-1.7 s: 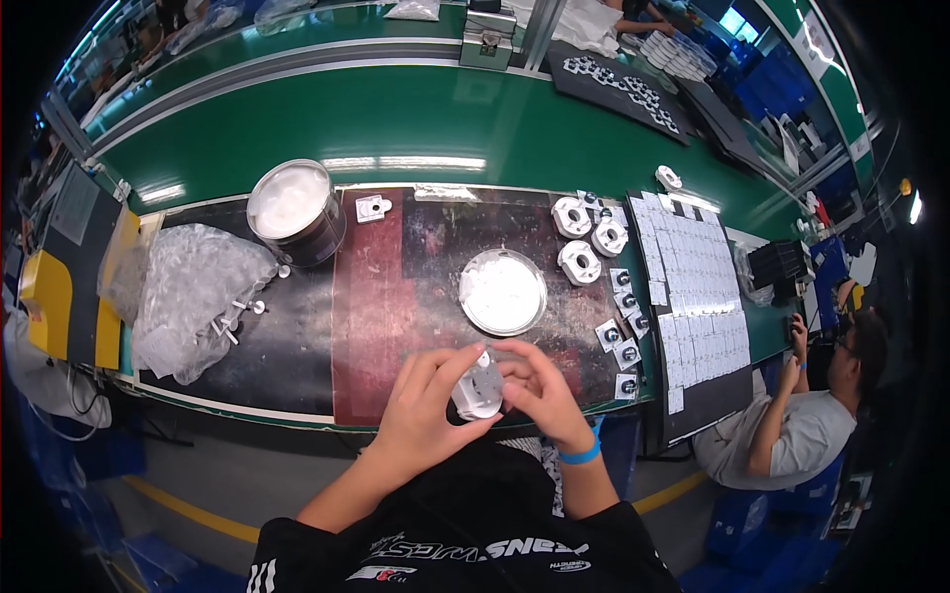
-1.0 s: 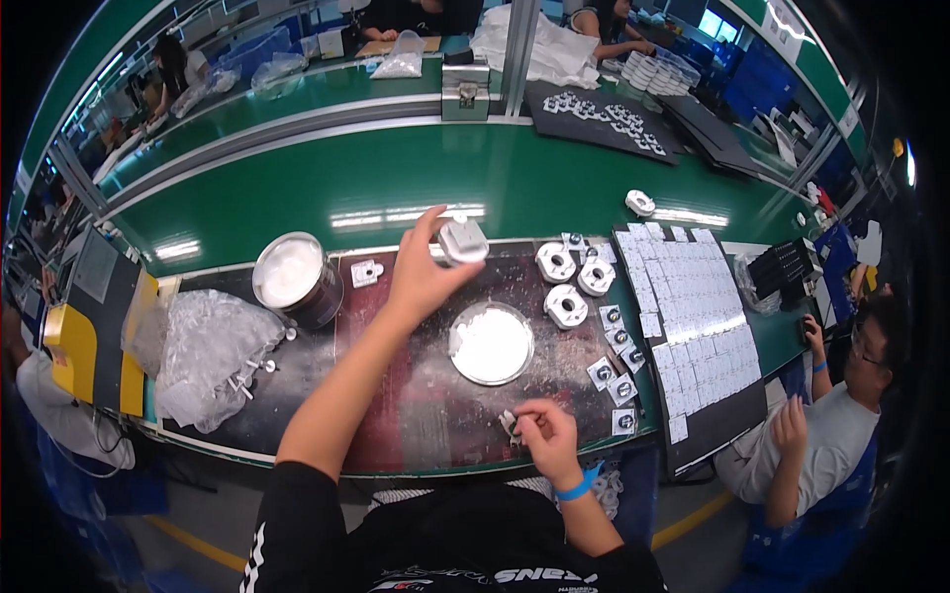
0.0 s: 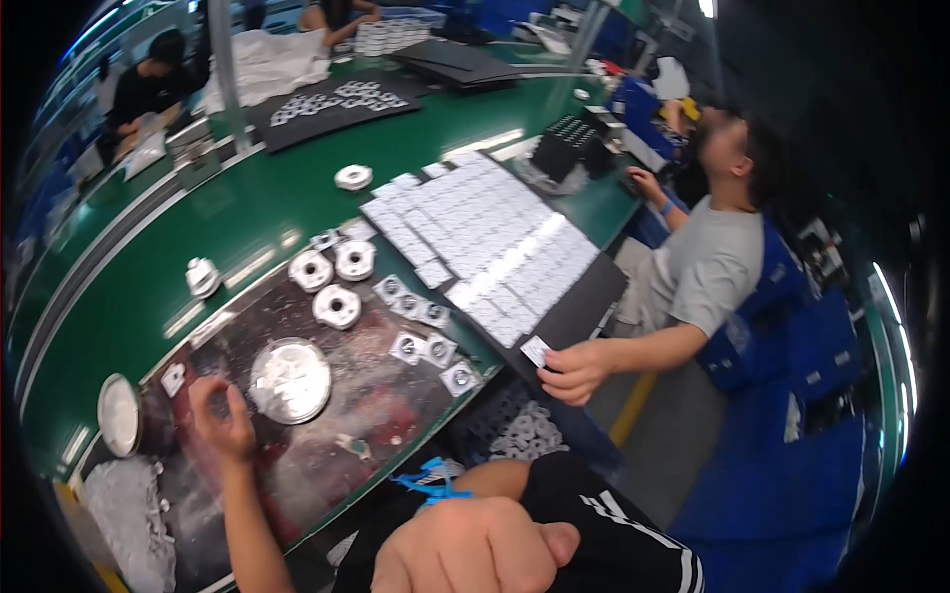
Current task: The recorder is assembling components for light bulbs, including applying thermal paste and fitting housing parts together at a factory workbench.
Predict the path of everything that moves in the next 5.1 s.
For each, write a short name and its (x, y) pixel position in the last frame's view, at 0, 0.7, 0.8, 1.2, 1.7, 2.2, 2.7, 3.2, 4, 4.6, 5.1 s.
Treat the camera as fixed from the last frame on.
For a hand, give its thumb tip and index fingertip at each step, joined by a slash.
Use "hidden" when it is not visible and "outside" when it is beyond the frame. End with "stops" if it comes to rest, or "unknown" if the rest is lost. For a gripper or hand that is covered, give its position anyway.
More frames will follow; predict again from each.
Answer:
white round lamp housing: (353, 178) (353, 178) (353, 178) (353, 178) (353, 178) (353, 178) (353, 178) (353, 178) (353, 178) (225, 261) (273, 447)
square LED board with lens: (460, 380) (460, 380) (460, 380) (460, 380) (460, 380) (460, 380) (460, 380) (468, 379) (407, 383) (403, 392) (381, 396)
left hand: (231, 390)/(219, 381) (233, 386)/(221, 375) (231, 383)/(220, 373) (234, 386)/(225, 378) (225, 379)/(216, 372) (245, 379)/(241, 387) (231, 378)/(238, 409) (258, 392)/(258, 416) (206, 534)/(198, 533) (243, 281)/(223, 238) (231, 417)/(306, 410)
right hand: (588, 544)/(509, 581) outside outside outside outside (357, 465)/(384, 467) (355, 462)/(376, 466) (459, 381)/(472, 368) (408, 387)/(405, 371) (401, 396)/(401, 383) (389, 426)/(381, 393)

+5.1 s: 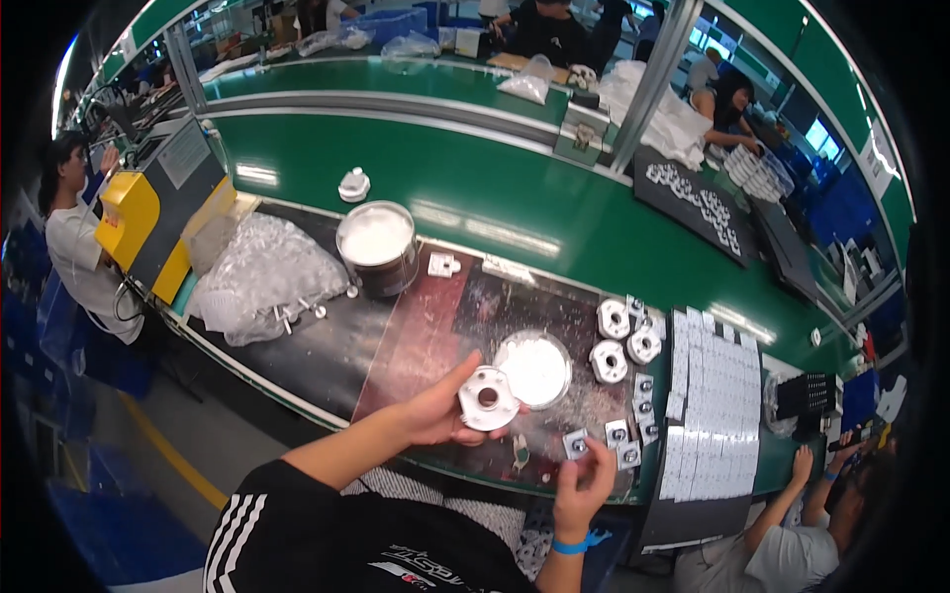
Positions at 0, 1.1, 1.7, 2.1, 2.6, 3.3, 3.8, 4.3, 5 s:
white round lamp housing: (488, 399) (478, 424) (482, 421) (482, 421) (481, 422) (477, 425) (477, 426) (479, 428) (486, 430)
square LED board with lens: (577, 443) (578, 443) (482, 459) (479, 475) (533, 440) (484, 419) (482, 420) stops
left hand: (473, 344)/(523, 398) (465, 451)/(476, 393) (455, 456)/(460, 466) (455, 456)/(461, 476) (482, 453)/(485, 393) (482, 448)/(486, 400) (480, 447)/(486, 399) (481, 450)/(487, 402) (487, 453)/(496, 403)
right hand: (555, 463)/(577, 441) (572, 445)/(592, 431) (480, 477)/(497, 460) (475, 494)/(493, 456) (555, 452)/(542, 417) (488, 440)/(493, 420) (486, 441)/(487, 423) (486, 444)/(486, 426) (492, 452)/(491, 430)

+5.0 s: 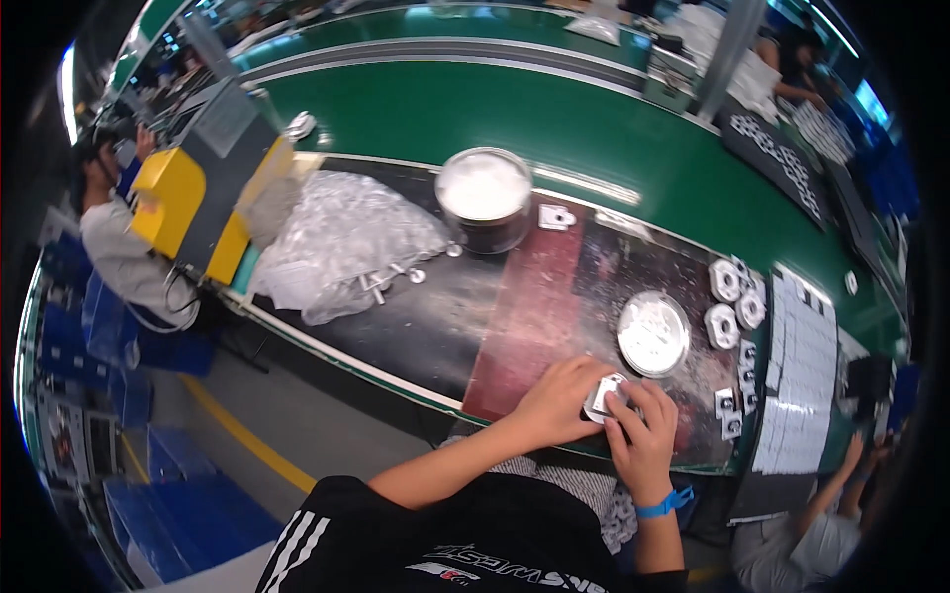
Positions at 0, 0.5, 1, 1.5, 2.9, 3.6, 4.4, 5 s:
small white plastic pin: hidden hidden hidden hidden (643, 442) (692, 340) (681, 343) (685, 382)
left hand: (600, 421)/(611, 368) (595, 419)/(605, 366) (603, 426)/(617, 383) (576, 424)/(590, 386) (596, 441)/(599, 420) (578, 425)/(591, 397) stops
right hand: (609, 422)/(611, 399) (603, 420)/(604, 401) (618, 415)/(614, 397) (594, 418)/(596, 394) (624, 437)/(625, 422) (700, 347)/(702, 339) (692, 351)/(690, 344) (680, 395)/(685, 369)

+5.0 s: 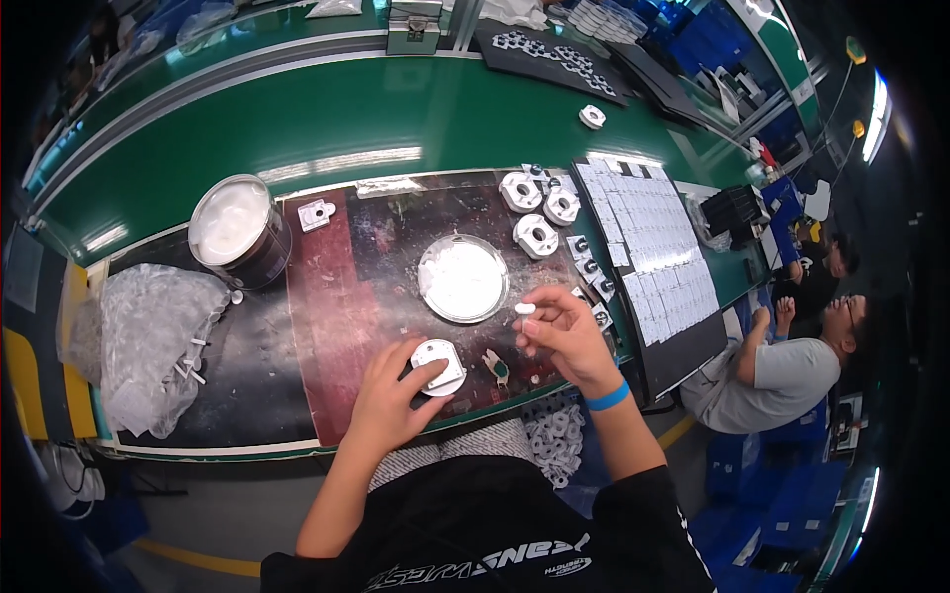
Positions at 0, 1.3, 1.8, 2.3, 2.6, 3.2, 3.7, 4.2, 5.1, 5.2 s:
white round lamp housing: (438, 368) (437, 371) (435, 371) (441, 374) (450, 393) (464, 425) (465, 425) (470, 432) (477, 429) (478, 423)
square LED board with lens: (439, 366) (438, 370) (436, 370) (442, 373) (452, 390) (467, 422) (469, 422) (475, 424) (482, 423) (483, 417)
small white plastic pin: (524, 310) (445, 274) (445, 275) (467, 283) (491, 345) (467, 390) (473, 387) (478, 401) stops
left hand: (443, 397)/(440, 364) (445, 396)/(444, 365) (444, 395)/(443, 365) (448, 400)/(445, 366) (456, 420)/(447, 381) (469, 446)/(465, 403) (468, 447)/(464, 404) (470, 450)/(458, 401) (480, 445)/(444, 378) (480, 442)/(445, 376)
right hand: (525, 326)/(518, 298) (458, 266)/(458, 262) (464, 270)/(464, 266) (466, 290)/(463, 260) (485, 333)/(474, 305) (460, 363)/(459, 339) (460, 364)/(463, 345) (473, 381)/(465, 365) (479, 377)/(459, 370) (479, 372)/(459, 361)

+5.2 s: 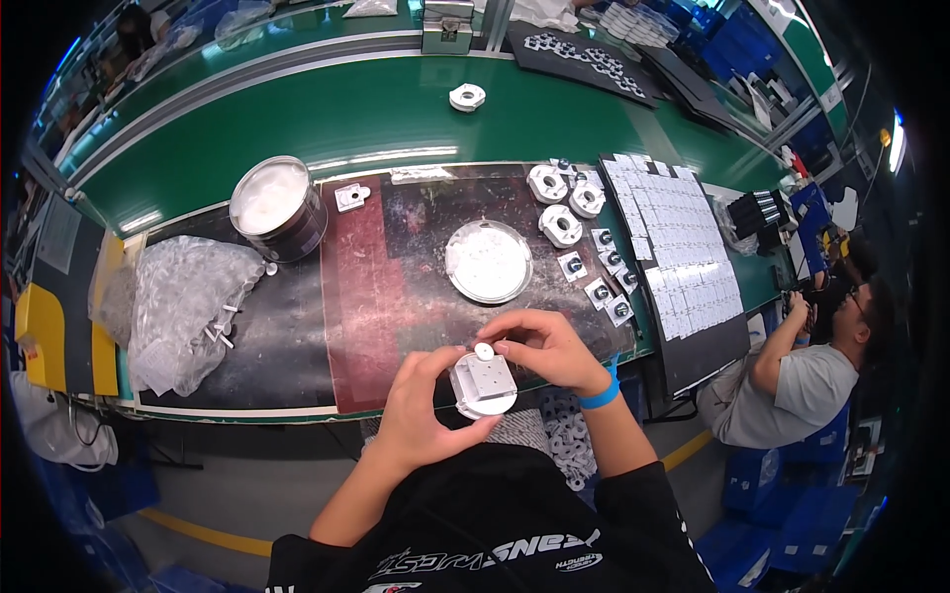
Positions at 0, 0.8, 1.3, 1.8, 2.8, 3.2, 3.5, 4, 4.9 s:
white round lamp housing: (484, 385) (476, 347) (424, 177) (479, 106) (205, 148) stops
square LED board with lens: (488, 378) (480, 342) (428, 168) (479, 101) (204, 144) stops
small white plastic pin: (484, 351) (466, 316) (412, 142) (472, 84) (199, 135) stops
white round lamp housing: (468, 98) (468, 98) (468, 98) (468, 98) (360, 92) (473, 76) (508, 283) (457, 348) (448, 332)
left hand: (492, 420)/(462, 348) (473, 376)/(463, 336) (433, 232)/(393, 157) (461, 163)/(414, 124) (362, 122)/(361, 98) (423, 94)/(431, 87) (466, 299)/(457, 248) (442, 351)/(431, 316) (438, 370)/(437, 342)
right hand: (497, 351)/(478, 338) (500, 350)/(492, 315) (515, 364)/(513, 345) (514, 368)/(512, 348) (514, 368)/(509, 358) (515, 364)/(511, 356) (516, 363)/(519, 327) (463, 371)/(463, 355) (626, 316)/(637, 301)

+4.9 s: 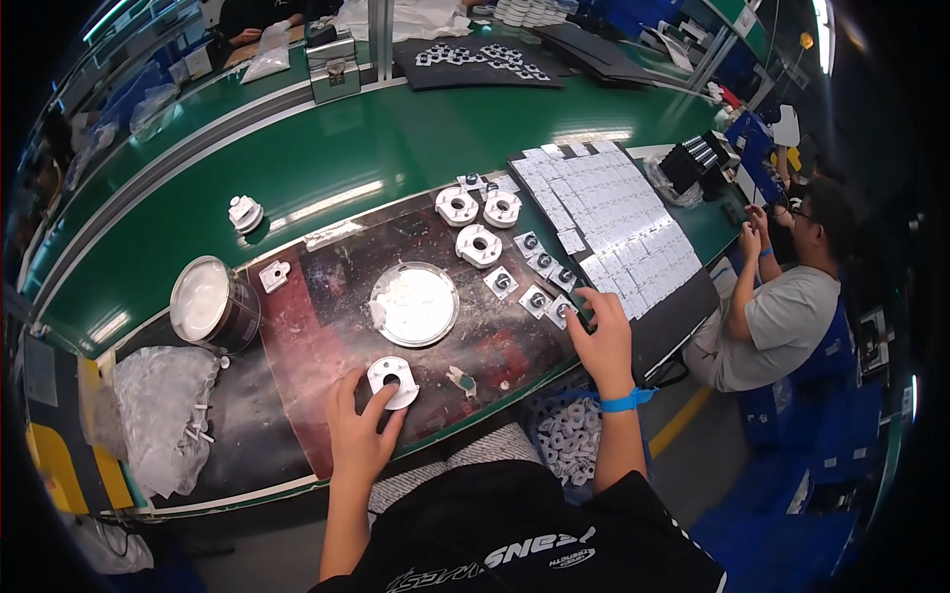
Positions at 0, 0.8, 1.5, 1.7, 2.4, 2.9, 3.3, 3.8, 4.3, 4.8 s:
square LED board with lens: (563, 311) (416, 422) (414, 389) (387, 385) (387, 380) (387, 381) (391, 381) (398, 379) stops
small white plastic pin: hidden hidden hidden hidden hidden hidden hidden (199, 433) (199, 433) (248, 439)
left hand: (400, 416)/(390, 392) (408, 432)/(421, 433) (402, 418)/(390, 414) (413, 402)/(363, 359) (414, 401)/(369, 358) (415, 403)/(373, 362) (416, 402)/(375, 362) (420, 403)/(381, 359) (418, 407)/(382, 362) (204, 421)/(195, 411)
right hand: (570, 314)/(578, 296) (434, 439)/(425, 415) (423, 415)/(419, 378) (411, 398)/(388, 381) (409, 395)/(388, 385) (410, 391)/(391, 382) (414, 399)/(395, 388) (430, 402)/(405, 385) (433, 411)/(413, 387) (439, 414)/(419, 387)

